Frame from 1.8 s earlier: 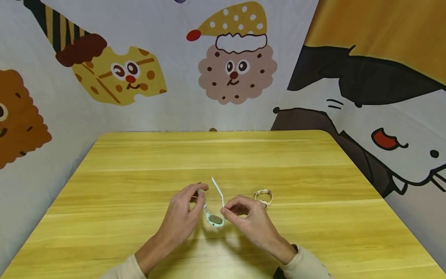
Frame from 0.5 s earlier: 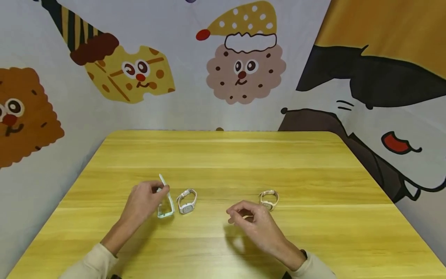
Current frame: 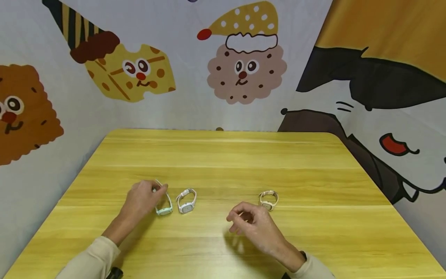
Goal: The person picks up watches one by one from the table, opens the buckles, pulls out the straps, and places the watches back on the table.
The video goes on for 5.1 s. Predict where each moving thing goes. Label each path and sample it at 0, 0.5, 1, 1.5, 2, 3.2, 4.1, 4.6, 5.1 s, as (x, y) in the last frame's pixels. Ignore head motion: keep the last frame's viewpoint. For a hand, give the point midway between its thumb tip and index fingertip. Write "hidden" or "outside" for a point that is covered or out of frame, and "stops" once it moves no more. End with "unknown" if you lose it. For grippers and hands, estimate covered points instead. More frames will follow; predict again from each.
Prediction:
mint green watch: (164, 211) (165, 210) (164, 210) (156, 204) stops
left hand: (164, 190) (158, 192) (154, 196) (153, 189) (151, 178) (189, 209) stops

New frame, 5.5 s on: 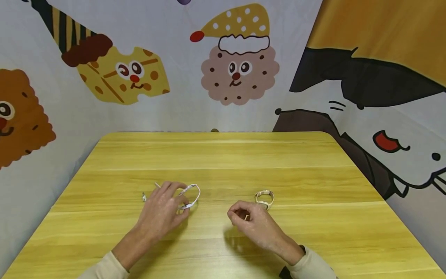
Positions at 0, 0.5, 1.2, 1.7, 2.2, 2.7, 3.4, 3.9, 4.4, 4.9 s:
white watch: (191, 202) (194, 204) (203, 211) (208, 214) (213, 220) stops
left hand: (189, 207) (191, 209) (199, 218) (204, 220) (210, 226) (215, 230) (212, 215) (209, 217) (206, 220) (204, 223)
right hand: (229, 218) (228, 216) (225, 213) (221, 205) (218, 209) (219, 212) stops

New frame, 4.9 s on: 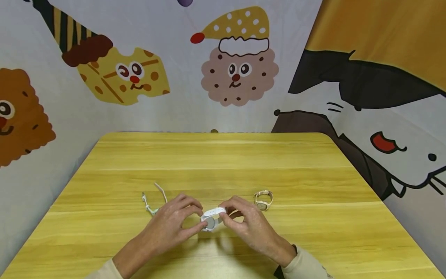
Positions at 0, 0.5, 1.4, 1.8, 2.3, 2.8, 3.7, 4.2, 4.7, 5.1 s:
white watch: (211, 222) (211, 222) (214, 220) (214, 216) (213, 216) (213, 215) (213, 213) (214, 214) stops
left hand: (205, 223) (211, 218) (220, 217) (219, 218) (216, 218) (216, 218) (215, 217) (220, 214) (220, 216) (219, 218)

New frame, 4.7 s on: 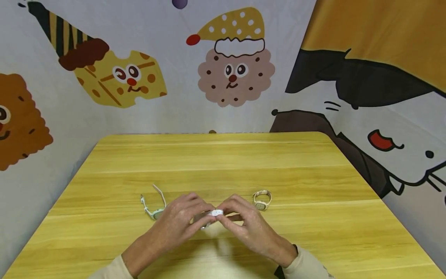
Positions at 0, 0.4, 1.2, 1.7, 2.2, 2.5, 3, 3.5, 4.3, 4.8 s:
white watch: (214, 215) (214, 216) (212, 214) (213, 215) (211, 218) (210, 221) (207, 229) (205, 228) (206, 226) (209, 232)

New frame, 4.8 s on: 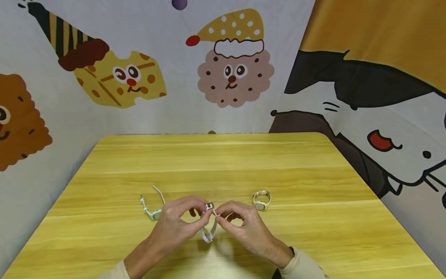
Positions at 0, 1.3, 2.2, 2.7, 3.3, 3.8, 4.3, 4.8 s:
white watch: (208, 232) (214, 231) (217, 231) (213, 226) (209, 222) (211, 221) (211, 218) (211, 217)
left hand: (210, 214) (216, 214) (215, 210) (205, 200) (209, 206) (210, 204) (209, 207) (211, 203)

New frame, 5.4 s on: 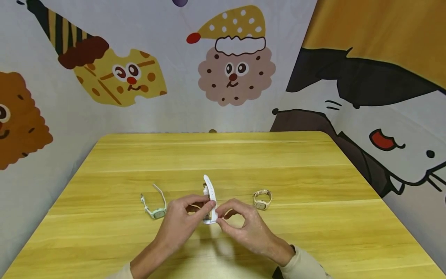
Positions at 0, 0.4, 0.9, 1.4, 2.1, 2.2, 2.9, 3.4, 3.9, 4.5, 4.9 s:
white watch: (211, 217) (210, 218) (203, 211) (206, 203) (205, 201) (205, 202) (204, 205) (203, 203) stops
left hand: (215, 204) (213, 205) (207, 201) (206, 197) (205, 194) (202, 194) (204, 198) (207, 209) (205, 208) (207, 195) (206, 193)
right hand: (217, 220) (215, 221) (222, 213) (223, 215) (223, 218) (224, 219) (223, 220) (225, 220) (225, 222) (228, 222) (239, 211)

